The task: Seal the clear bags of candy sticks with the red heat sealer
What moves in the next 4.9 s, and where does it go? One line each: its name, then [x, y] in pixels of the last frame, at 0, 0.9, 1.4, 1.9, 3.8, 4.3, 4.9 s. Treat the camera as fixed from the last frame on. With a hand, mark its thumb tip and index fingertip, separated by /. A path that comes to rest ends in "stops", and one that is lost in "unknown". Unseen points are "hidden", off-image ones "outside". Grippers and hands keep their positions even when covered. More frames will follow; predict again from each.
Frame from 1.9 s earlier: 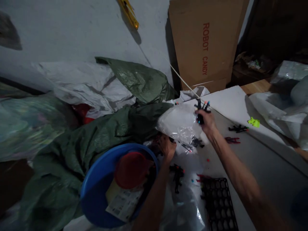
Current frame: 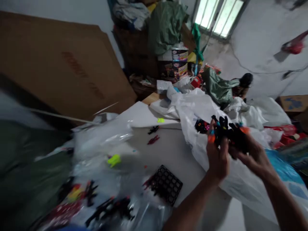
bunch of black toy guns: [118, 209] [113, 206] [119, 206] [128, 206] [160, 223] [159, 207] [233, 133]
black toy gun: [90, 192] [90, 192] [92, 206] hidden hidden hidden hidden
black toy gun: [66, 188] [66, 188] [66, 188] [53, 206] hidden hidden hidden
right hand: [234, 152]/[233, 130] [159, 136]/[159, 132] [104, 194]/[95, 197] [82, 190]/[75, 189] [135, 205]/[130, 207] [156, 209]/[154, 206] [180, 220]/[174, 213]

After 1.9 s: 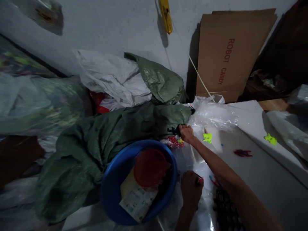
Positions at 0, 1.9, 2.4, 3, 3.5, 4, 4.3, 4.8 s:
black plastic grid tray: [227, 210] [227, 210] [227, 210] [243, 227] [233, 192] [216, 142] stops
bunch of black toy guns: [197, 182] outside outside hidden hidden hidden hidden hidden
small black toy gun: hidden hidden hidden [283, 218] [266, 184] [255, 162] [243, 182] hidden
black toy gun: hidden hidden hidden hidden [230, 219] [230, 212] [237, 197] hidden
left hand: [199, 178]/[199, 180] [205, 219]/[201, 218] [222, 211]/[216, 209] [231, 207]/[230, 188] [220, 172]/[214, 161] [216, 210]/[219, 199] [233, 200]/[230, 191] unknown
right hand: [182, 134]/[180, 129] [197, 183]/[193, 179] outside/[223, 229] outside unknown

